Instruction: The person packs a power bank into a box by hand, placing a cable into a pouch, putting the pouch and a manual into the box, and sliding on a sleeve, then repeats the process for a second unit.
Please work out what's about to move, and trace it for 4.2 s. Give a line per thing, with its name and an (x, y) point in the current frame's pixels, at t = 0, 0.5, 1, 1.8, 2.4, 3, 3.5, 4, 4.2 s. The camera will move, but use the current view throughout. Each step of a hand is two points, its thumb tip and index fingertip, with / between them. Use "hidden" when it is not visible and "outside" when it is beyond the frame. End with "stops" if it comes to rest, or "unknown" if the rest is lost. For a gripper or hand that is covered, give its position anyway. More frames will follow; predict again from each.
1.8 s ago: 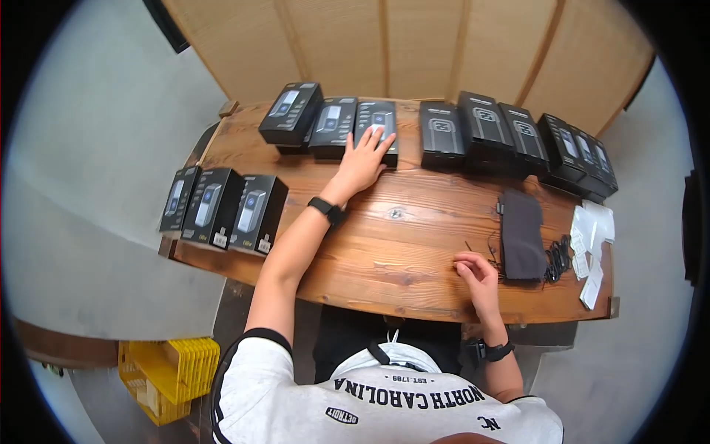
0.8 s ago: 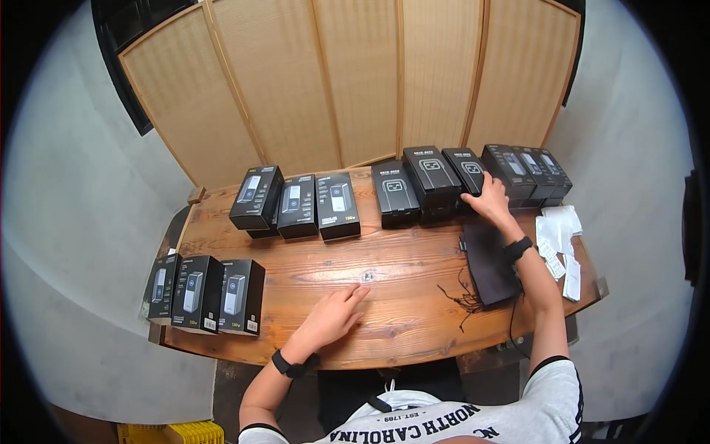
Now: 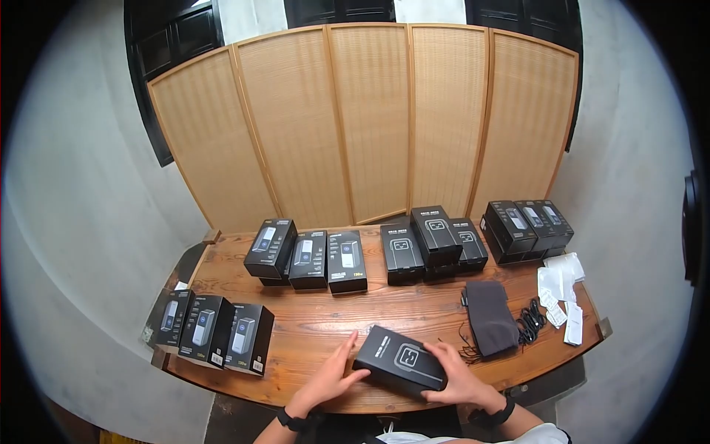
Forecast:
black inner box with smiley drawing: (402, 361) (398, 365) (388, 365) (380, 366) (382, 362) (379, 359) (376, 350) (370, 349) (370, 349)
gray drawstring pouch: (490, 316) (490, 316) (490, 316) (490, 316) (490, 316) (489, 314) (490, 310) (439, 373) (441, 389)
left hand: (368, 371)/(354, 332) (367, 379)/(360, 351) (351, 346)/(353, 341) (351, 378)/(338, 347) (366, 387)/(375, 374) (385, 405)/(388, 388) (387, 400)/(401, 380) (410, 394)/(423, 385) (412, 404)/(424, 394)
right hand: (426, 394)/(429, 344) (415, 387)/(425, 342) (406, 382)/(413, 354) (423, 371)/(421, 356) (434, 362)/(426, 352) (500, 353)/(497, 343) (499, 336)/(499, 330) (455, 374)/(454, 369) (508, 322)/(507, 319)

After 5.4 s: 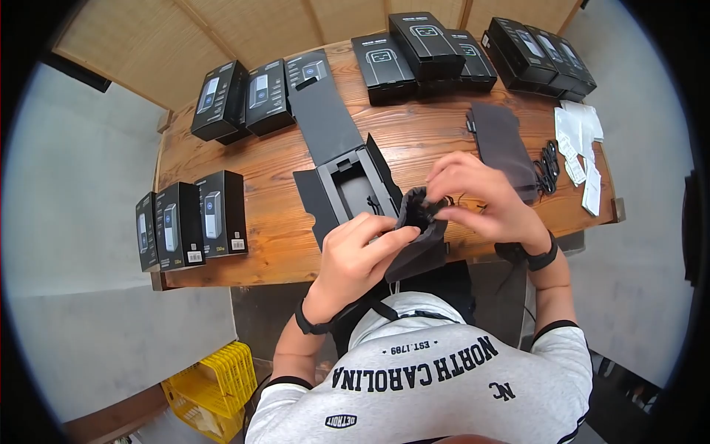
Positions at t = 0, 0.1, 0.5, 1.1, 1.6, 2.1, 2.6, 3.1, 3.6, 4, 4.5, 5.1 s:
black inner box with smiley drawing: (354, 191) (354, 191) (354, 191) (354, 191) (354, 191) (354, 191) (354, 191) (354, 191) (354, 191) (355, 191) (370, 213) (370, 213)
gray drawstring pouch: (418, 236) (408, 249) (409, 243) (444, 223) (435, 238) (427, 249) (464, 245) (406, 217) (350, 186) (355, 187) (359, 198) (360, 204)
left hand: (399, 242)/(410, 229) (398, 242)/(407, 231) (397, 249)/(402, 239) (396, 246)/(410, 232) (395, 242)/(402, 235) (412, 270)/(405, 234) (424, 302)/(435, 283) (381, 244)/(377, 226) (342, 227)/(345, 209) (362, 225)/(357, 218) (372, 232)/(372, 221) (366, 241)/(376, 230)
right hand: (446, 217)/(436, 198) (440, 229)/(425, 217) (441, 238)/(423, 198) (487, 214)/(476, 191) (472, 239)/(471, 180) (445, 265)/(433, 242) (465, 208)/(461, 180) (426, 231)/(407, 224) (381, 208)/(367, 176) (375, 208)/(368, 180) (400, 231)/(388, 215) (393, 220)/(388, 216)

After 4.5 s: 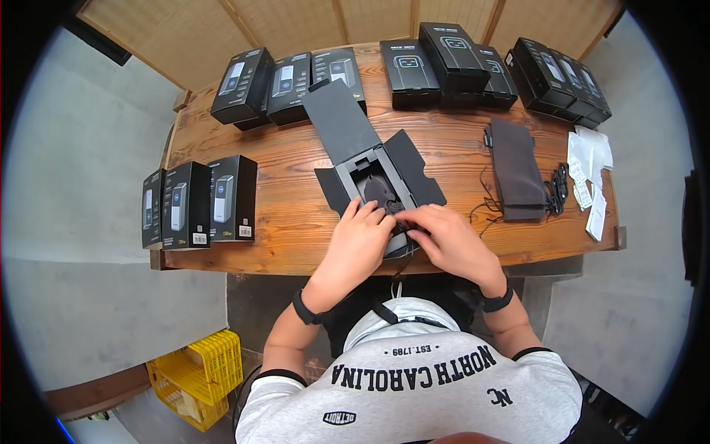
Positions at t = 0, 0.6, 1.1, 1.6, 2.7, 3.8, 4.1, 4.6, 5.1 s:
black inner box with smiley drawing: (377, 193) (377, 193) (377, 193) (377, 193) (377, 193) (377, 193) (384, 223) stops
gray drawstring pouch: (379, 196) (380, 203) (404, 217) (419, 229) (416, 228) (385, 241) (385, 241) hidden hidden
white folded paper manual: hidden hidden hidden (609, 214) (597, 198) (401, 204) (382, 206) (388, 220) (391, 221)
left hand: (385, 233)/(386, 222) (378, 241)/(390, 231) (388, 258)/(406, 245) (395, 239)/(406, 206) (398, 241)/(415, 217) (343, 231)/(327, 196) (345, 235)/(332, 201) stops
right hand: (414, 234)/(404, 218) (408, 223)/(404, 218) (397, 188)/(391, 182) (560, 170)/(562, 163) (602, 189)/(601, 192) (422, 205)/(435, 146) (393, 214)/(399, 167) (404, 229)/(403, 207) (436, 213)/(432, 198)

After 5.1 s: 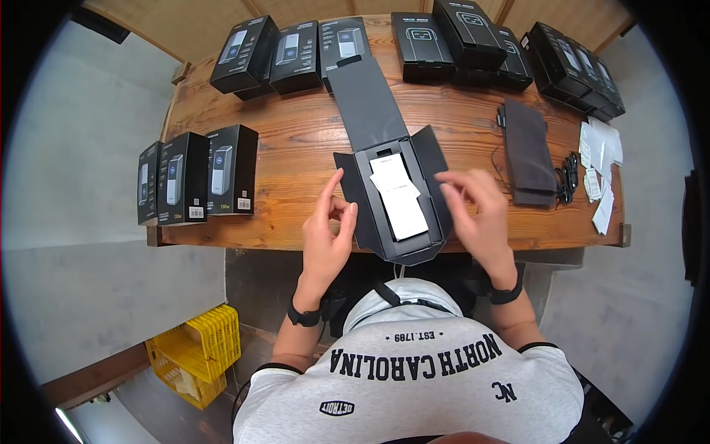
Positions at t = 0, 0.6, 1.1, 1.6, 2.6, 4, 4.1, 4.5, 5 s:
black inner box with smiley drawing: (397, 198) (398, 196) (398, 194) (401, 180) (404, 161) (405, 162) (405, 162) (434, 159) (450, 191)
black printed box sleeve: (182, 178) (182, 178) (182, 178) (182, 178) (182, 178) (191, 171) (193, 170) (283, 164) (350, 184)
left hand: (350, 208)/(340, 171) (410, 259)/(413, 215) (400, 246)/(415, 225) (393, 228)/(404, 203) (378, 225)/(400, 203) (204, 198)/(151, 176) (205, 199)/(154, 174) (271, 219)/(233, 147) (326, 220)/(328, 153)
right hand: (448, 190)/(445, 174) (427, 206)/(414, 191) (421, 133)/(415, 115) (418, 226)/(403, 196) (418, 218)/(410, 194) (426, 207)/(435, 142) (426, 206)/(434, 142) (449, 205)/(464, 146) (477, 228)/(479, 180)

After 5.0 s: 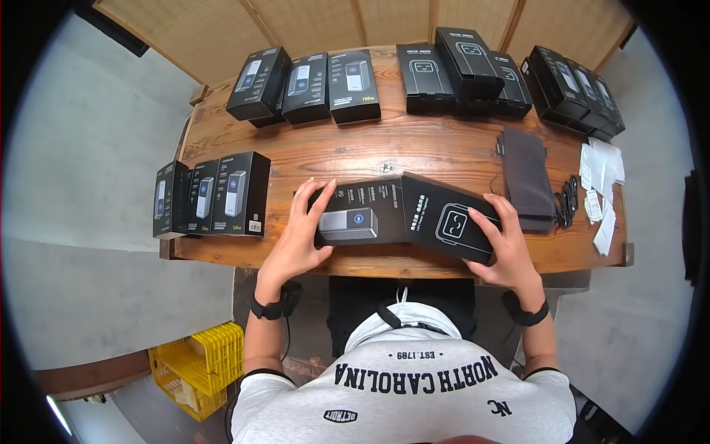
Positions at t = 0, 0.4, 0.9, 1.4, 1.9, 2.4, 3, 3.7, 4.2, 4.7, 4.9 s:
black printed box sleeve: (354, 212) (355, 226) (364, 224) (403, 232) (401, 217) (316, 68) (304, 69) (303, 76) stops
black printed box sleeve: (241, 193) (241, 193) (241, 193) (241, 193) (241, 193) (241, 193) (241, 193) (243, 193) (290, 194) (390, 182) (395, 174)
left hand: (330, 246)/(333, 183) (328, 253)/(343, 196) (337, 225)/(315, 185) (393, 257)/(363, 202) (379, 256)/(388, 197) (332, 84)/(304, 57) (327, 79)/(317, 57) (250, 203)/(213, 187) (291, 227)/(259, 175) (361, 219)/(376, 161) (364, 208)/(385, 155)
right hand: (473, 255)/(473, 209) (484, 262)/(469, 222) (466, 251)/(475, 194) (444, 226)/(447, 183) (472, 208)/(462, 193) (462, 219)/(456, 209) (458, 221)/(453, 213) (458, 221)/(455, 213) (462, 231)/(458, 218) (562, 208)/(570, 196) (566, 205)/(577, 193)

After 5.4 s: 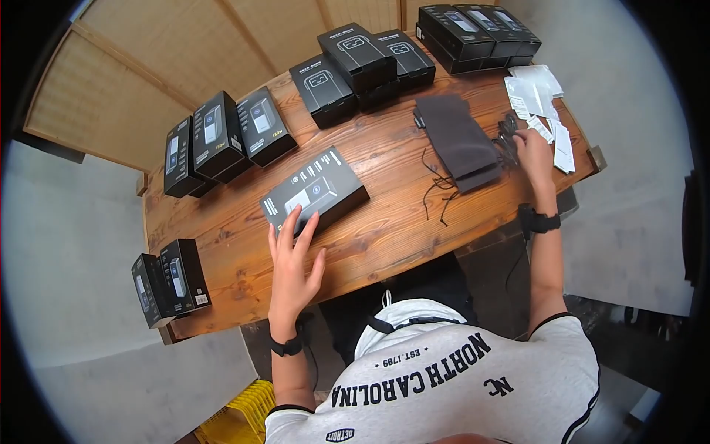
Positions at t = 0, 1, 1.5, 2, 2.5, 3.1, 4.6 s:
coiled black cable: (508, 138) (466, 141) (419, 183) (396, 218) (382, 230) hidden hidden
gray drawstring pouch: (458, 139) (452, 132) (392, 190) (386, 224) (381, 232) (380, 232) (353, 255)
left hand: (319, 251)/(316, 215) (356, 266)/(362, 234) (398, 225)/(394, 191) (364, 237)/(358, 221) (369, 246)/(362, 233) (349, 245)/(343, 237) (344, 263)/(321, 237)
right hand: (516, 137)/(519, 132) (478, 147)/(473, 147) (443, 186)/(431, 178) (429, 216)/(422, 200) (415, 236)/(397, 220) (415, 240)/(389, 210) (375, 264)/(358, 244)

